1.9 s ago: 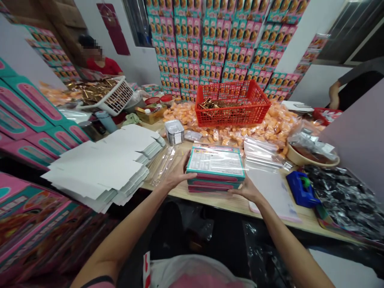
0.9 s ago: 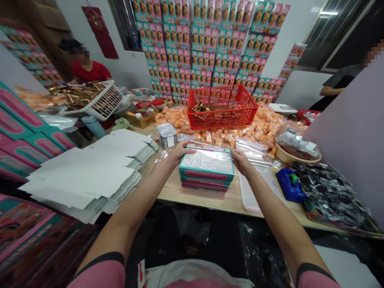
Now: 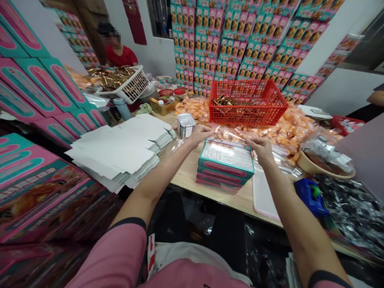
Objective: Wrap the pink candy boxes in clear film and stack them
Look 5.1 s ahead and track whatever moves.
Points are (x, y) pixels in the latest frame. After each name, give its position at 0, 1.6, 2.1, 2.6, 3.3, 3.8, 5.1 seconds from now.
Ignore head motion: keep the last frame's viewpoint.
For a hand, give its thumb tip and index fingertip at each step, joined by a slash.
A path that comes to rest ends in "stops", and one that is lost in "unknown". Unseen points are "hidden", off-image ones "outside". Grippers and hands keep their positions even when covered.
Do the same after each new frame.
clear plastic film wrap: (227, 142) (229, 146) (228, 157) (226, 185) (218, 225) (219, 226) (223, 220)
left hand: (216, 133)/(214, 137) (217, 137)/(215, 135) (215, 154)/(212, 159) (210, 187)/(211, 188) (198, 249)/(197, 252) (199, 249)/(200, 253) (202, 229)/(202, 234)
right hand: (245, 141)/(246, 144) (244, 144)/(247, 142) (249, 162)/(249, 164) (246, 195)/(245, 195) (241, 249)/(238, 247) (197, 243)/(197, 241) outside

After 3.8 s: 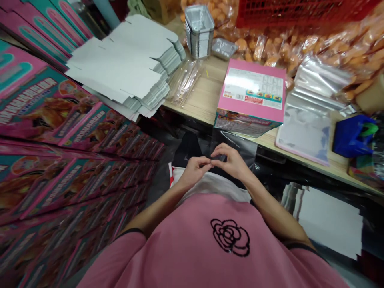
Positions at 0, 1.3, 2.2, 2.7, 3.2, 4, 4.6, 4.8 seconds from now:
clear plastic film wrap: (235, 150) (240, 145) (249, 127) (250, 111) (251, 106) (251, 102) stops
left hand: (214, 165)/(215, 168) (217, 151)/(218, 154) (219, 126)/(222, 128) (224, 99)/(224, 104) (226, 94)/(221, 101) stops
right hand: (212, 161)/(212, 159) (275, 201)/(274, 200) (282, 144)/(281, 145) (287, 112)/(285, 116) (282, 110)/(283, 115) (283, 107)/(284, 114) (283, 106)/(283, 113) (283, 107)/(286, 107)

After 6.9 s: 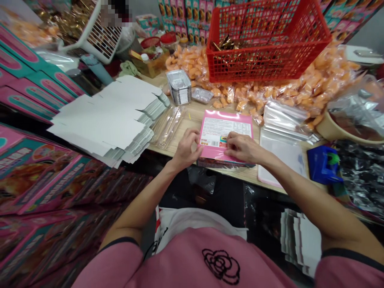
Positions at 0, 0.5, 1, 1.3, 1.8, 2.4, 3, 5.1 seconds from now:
left hand: (200, 146)/(197, 145) (189, 143)/(189, 140) (228, 177)/(229, 157) (228, 174)/(229, 158) (227, 171)/(229, 159) (226, 171)/(230, 158) (219, 167)/(226, 151) unknown
right hand: (226, 152)/(233, 153) (226, 152)/(234, 153) (227, 150)/(233, 146) (229, 147)/(235, 144) (258, 145)/(262, 153) (257, 154)/(261, 160) (253, 151)/(261, 152) unknown

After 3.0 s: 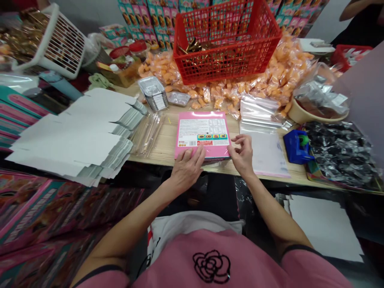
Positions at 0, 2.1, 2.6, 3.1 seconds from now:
clear plastic film wrap: (205, 150) hidden (201, 141) (204, 140)

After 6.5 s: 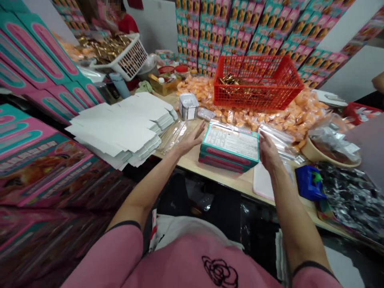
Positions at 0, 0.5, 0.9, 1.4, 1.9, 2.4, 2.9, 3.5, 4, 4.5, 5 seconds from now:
bundle of pink and teal candy boxes: (230, 147) (234, 150) (225, 158) (222, 156) (227, 157) (228, 145) (225, 148) (227, 147) (227, 147) stops
clear plastic film wrap: (230, 145) (234, 151) (225, 158) (222, 156) (227, 157) (229, 143) (225, 152) (228, 162) (229, 163) (230, 164) (230, 169)
left hand: (203, 142)/(204, 123) (212, 142)/(212, 145) (209, 155)/(209, 162) (205, 135)/(196, 125) (222, 137)/(212, 139) (218, 154)/(217, 159) (195, 166)/(193, 162) (212, 160)/(209, 154) (216, 162)/(217, 158) stops

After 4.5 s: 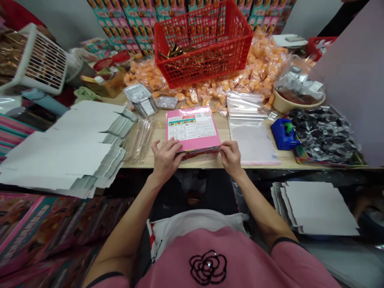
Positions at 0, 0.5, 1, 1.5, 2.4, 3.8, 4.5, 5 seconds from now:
clear plastic film wrap: (197, 148) (199, 154) (198, 154) (198, 157) (196, 154) (193, 153) stops
left hand: (184, 151)/(183, 147) (185, 152)/(184, 147) (181, 154)/(179, 149) (179, 156)/(180, 151) (174, 158)/(178, 160) (170, 163)/(170, 168) (171, 156)/(171, 161) (170, 155)/(171, 161)
right hand: (221, 148)/(218, 150) (219, 164)/(215, 167) (215, 164)/(213, 166) (214, 171)/(215, 176) (214, 172)/(219, 175) (217, 155)/(217, 156) (217, 149)/(217, 151) (216, 148)/(217, 150)

